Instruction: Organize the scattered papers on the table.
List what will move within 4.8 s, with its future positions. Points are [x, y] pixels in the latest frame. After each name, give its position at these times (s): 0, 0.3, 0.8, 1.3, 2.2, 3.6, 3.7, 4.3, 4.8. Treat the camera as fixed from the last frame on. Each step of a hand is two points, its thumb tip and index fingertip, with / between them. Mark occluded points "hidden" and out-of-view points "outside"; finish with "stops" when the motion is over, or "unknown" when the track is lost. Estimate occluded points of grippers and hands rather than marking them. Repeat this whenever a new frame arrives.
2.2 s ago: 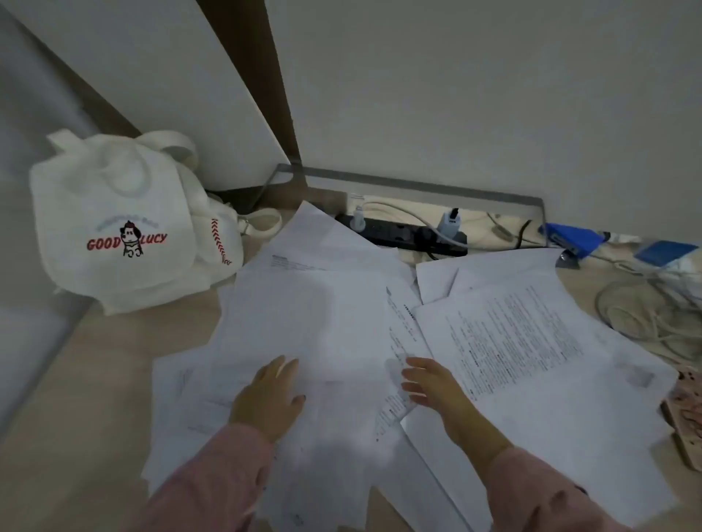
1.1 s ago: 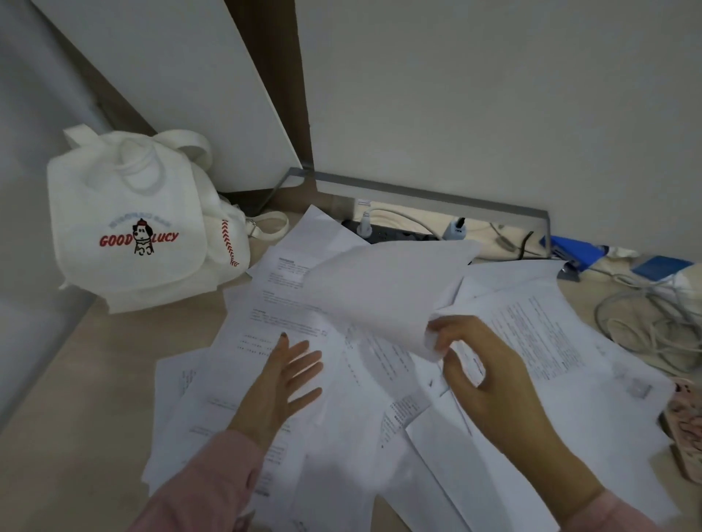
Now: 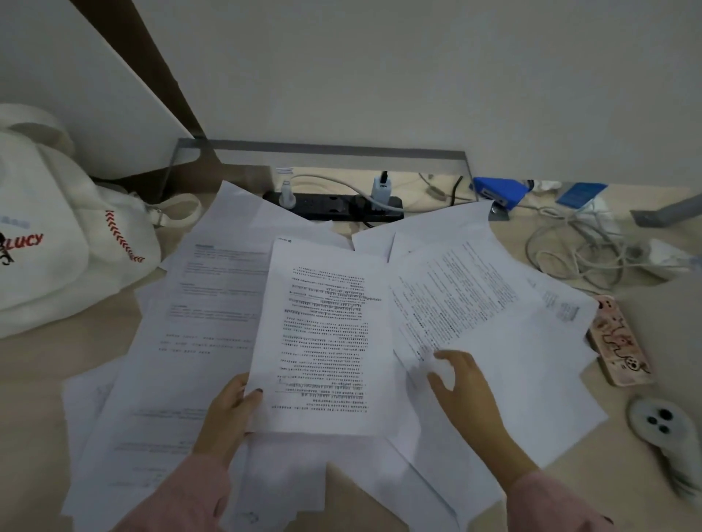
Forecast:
densely printed paper sheet: [326, 337] [320, 347] [310, 351] [302, 380] [303, 311] hidden hidden hidden hidden
printed text sheet: [458, 296] [458, 296] [454, 291] [411, 363] [336, 423] [373, 375] [378, 376] [335, 355] [290, 389]
printed text sheet: [526, 389] [526, 389] [526, 389] [526, 389] [526, 389] [526, 389] [515, 367] [559, 280] [423, 348]
left hand: [262, 391]/[271, 377] [235, 365]/[245, 358] [236, 377]/[238, 354] [256, 346]/[263, 339] [285, 347]/[294, 314] [328, 345]/[322, 336] [338, 347]/[322, 334] [302, 332]/[294, 312] [248, 366]/[235, 346]
right hand: [429, 374]/[434, 354] [410, 394]/[414, 357] [462, 344]/[454, 350] [366, 380]/[353, 359] [369, 368]/[383, 329] [506, 418]/[519, 417] [505, 422]/[514, 422] [581, 311]/[566, 287] [392, 391]/[378, 359]

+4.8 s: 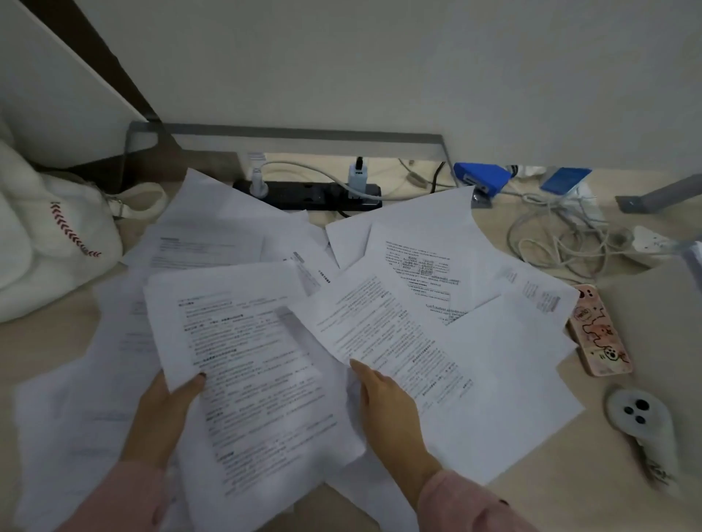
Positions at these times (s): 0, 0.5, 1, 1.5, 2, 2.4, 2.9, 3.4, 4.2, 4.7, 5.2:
printed text sheet: [254, 389] [255, 397] [247, 379] [320, 389] [350, 398] [354, 390] [334, 380] [320, 384] [315, 385] [308, 410] [302, 419]
printed text sheet: [389, 346] [347, 345] [401, 388] [423, 403] hidden hidden hidden hidden hidden hidden hidden
worksheet with table and large heading: [510, 384] [510, 384] [510, 384] [510, 384] [510, 384] [510, 384] [510, 384] [466, 413] [401, 319] [374, 362] [387, 341]
left hand: [208, 366]/[197, 345] [202, 367]/[194, 343] [196, 359]/[191, 332] [268, 349]/[265, 325] [318, 373]/[305, 357] [308, 362]/[305, 353] [294, 360]/[290, 341] [267, 371]/[263, 352] [269, 379]/[266, 359] [277, 387]/[277, 366] [253, 386]/[255, 363]
right hand: [363, 389]/[351, 354] [409, 359]/[396, 356] [461, 380]/[456, 368] [432, 392]/[416, 372] [399, 402]/[388, 380] [414, 389]/[393, 368] [433, 356]/[429, 324] [432, 367]/[448, 335] [426, 329]/[427, 337] [347, 408]/[341, 405] [420, 395]/[409, 391]

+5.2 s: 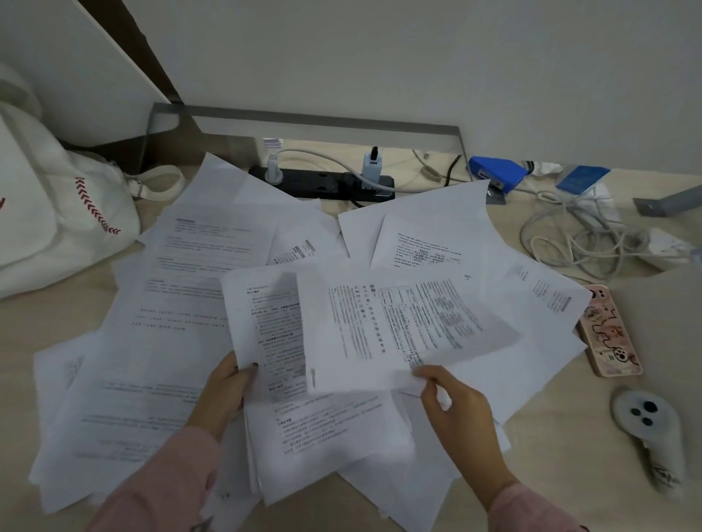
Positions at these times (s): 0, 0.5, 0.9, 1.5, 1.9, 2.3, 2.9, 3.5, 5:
printed text sheet: [307, 400] [282, 363] hidden hidden hidden hidden hidden hidden hidden
worksheet with table and large heading: [395, 324] [370, 370] [337, 363] [335, 363] [341, 368] [285, 383] hidden hidden hidden
worksheet with table and large heading: [428, 252] [428, 252] [428, 252] [432, 284] [483, 207] [390, 358] [405, 384] [426, 382] hidden
worksheet with text boxes: hidden hidden hidden hidden hidden [474, 313] [474, 313] [488, 317] [383, 368]
left hand: [261, 365]/[264, 345] [274, 356]/[276, 336] [285, 357]/[283, 343] [283, 359]/[283, 344] [285, 362]/[292, 349] [297, 359]/[301, 349] [314, 370]/[316, 356] [317, 372]/[320, 359] [334, 374]/[328, 357]
right hand: [425, 382]/[414, 377] [437, 374]/[427, 365] [392, 342]/[386, 322] [474, 326]/[470, 328] [562, 264]/[552, 257] [440, 360]/[429, 359] [520, 379]/[541, 369] [525, 358]/[519, 352] [428, 463]/[390, 429]

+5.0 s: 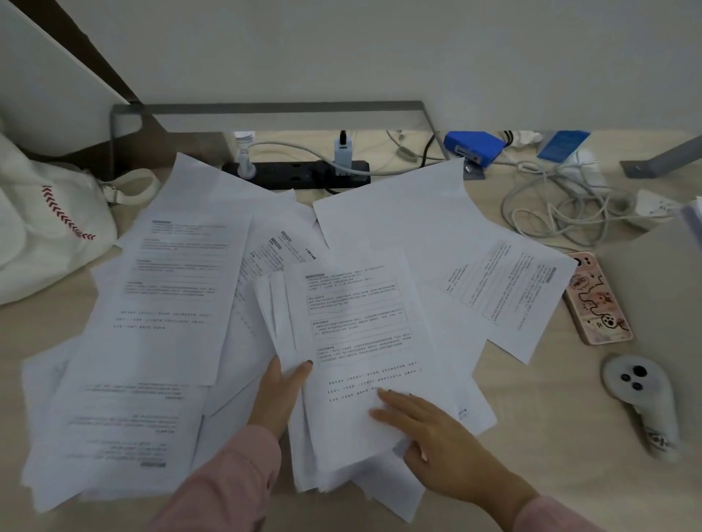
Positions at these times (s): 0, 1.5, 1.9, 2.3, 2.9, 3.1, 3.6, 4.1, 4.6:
worksheet with text boxes: [362, 351] [348, 356] [353, 378] [346, 400] [355, 407] [355, 418] [340, 404] hidden hidden
worksheet with text boxes: [400, 225] [471, 184] [349, 239] [345, 301] [369, 293] [376, 298] [383, 307] [362, 363] [361, 367]
left hand: [312, 360]/[307, 344] [286, 353]/[288, 338] [290, 359]/[289, 342] [288, 356]/[293, 348] [290, 366]/[296, 353] [291, 368]/[298, 353] [292, 368]/[295, 354] [315, 359]/[314, 343] [312, 360]/[313, 348]
right hand: [410, 442]/[371, 411] [487, 209]/[491, 205] [364, 322]/[368, 328] [366, 366]/[370, 366] [408, 351]/[413, 333] [433, 341]/[429, 340] [439, 344]/[437, 339] [413, 341]/[410, 344] [532, 324]/[530, 324]

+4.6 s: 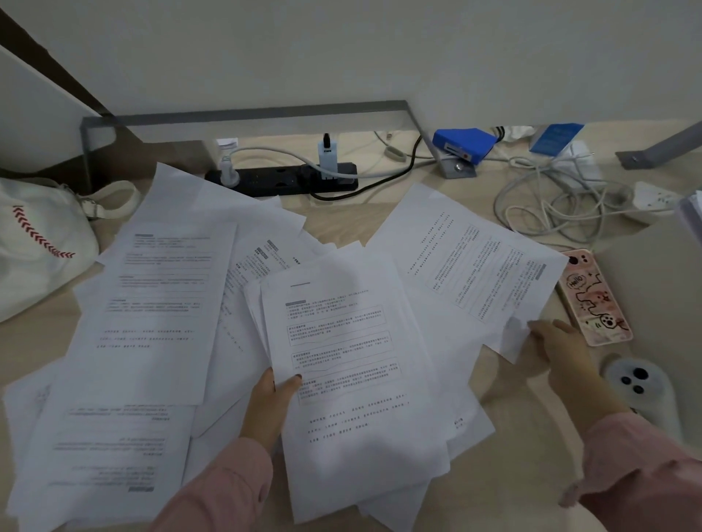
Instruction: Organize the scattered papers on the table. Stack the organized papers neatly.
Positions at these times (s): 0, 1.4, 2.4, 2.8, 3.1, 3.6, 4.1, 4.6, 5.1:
worksheet with text boxes: [353, 378] [290, 312] hidden hidden hidden hidden hidden hidden hidden
worksheet with text boxes: [472, 269] [360, 390] [302, 320] [295, 285] [304, 293] [332, 316] [439, 355] [514, 393] [412, 333]
left hand: [302, 374]/[302, 361] [268, 379]/[272, 357] [246, 328]/[244, 297] [225, 299]/[219, 280] [236, 299]/[234, 271] [265, 330]/[260, 301] [370, 338]/[376, 333] [438, 378]/[439, 390] [353, 371]/[365, 369]
right hand: [528, 327]/[526, 327] [455, 328]/[457, 337] [370, 307]/[360, 285] [394, 268]/[386, 234] [403, 268]/[396, 239] [397, 315]/[386, 299] [505, 338]/[494, 337] [562, 384]/[563, 368] [496, 358]/[498, 334]

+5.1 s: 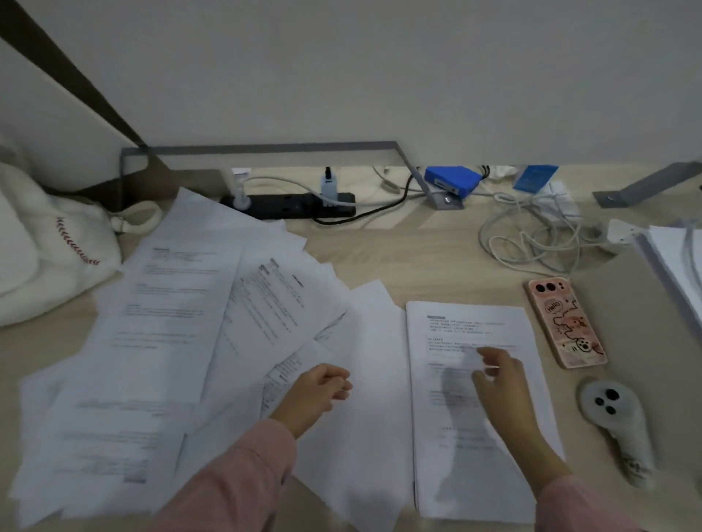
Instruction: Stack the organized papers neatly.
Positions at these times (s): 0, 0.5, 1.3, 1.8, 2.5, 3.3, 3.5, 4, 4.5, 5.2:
worksheet with text boxes: [170, 313] [170, 313] [196, 303] [253, 340] [235, 383] [166, 351] [184, 332] [164, 374] [167, 382] [110, 391]
worksheet with text boxes: [110, 439] [110, 439] [128, 411] [117, 445] [136, 478] [130, 429] [79, 341] hidden hidden hidden
printed exercise sheet: [263, 313] [263, 313] [263, 313] [263, 313] [263, 313] [263, 313] [263, 313] [263, 313] [238, 308] [168, 328]
left hand: [340, 377]/[351, 376] [126, 427]/[124, 407] [53, 432]/[56, 422] [60, 397]/[64, 393] [76, 391]/[84, 384] [39, 361]/[18, 350] [68, 339]/[100, 347] [78, 383]/[95, 370] [85, 409]/[99, 392] [98, 425]/[112, 406]
right hand: [474, 373]/[477, 351] [241, 364]/[247, 351] [241, 342]/[233, 335] [311, 338]/[302, 337] [277, 304]/[269, 305] [179, 299]/[178, 305] [212, 306]/[211, 308] [285, 358]/[278, 352] [248, 338]/[247, 341] [209, 288]/[208, 283]

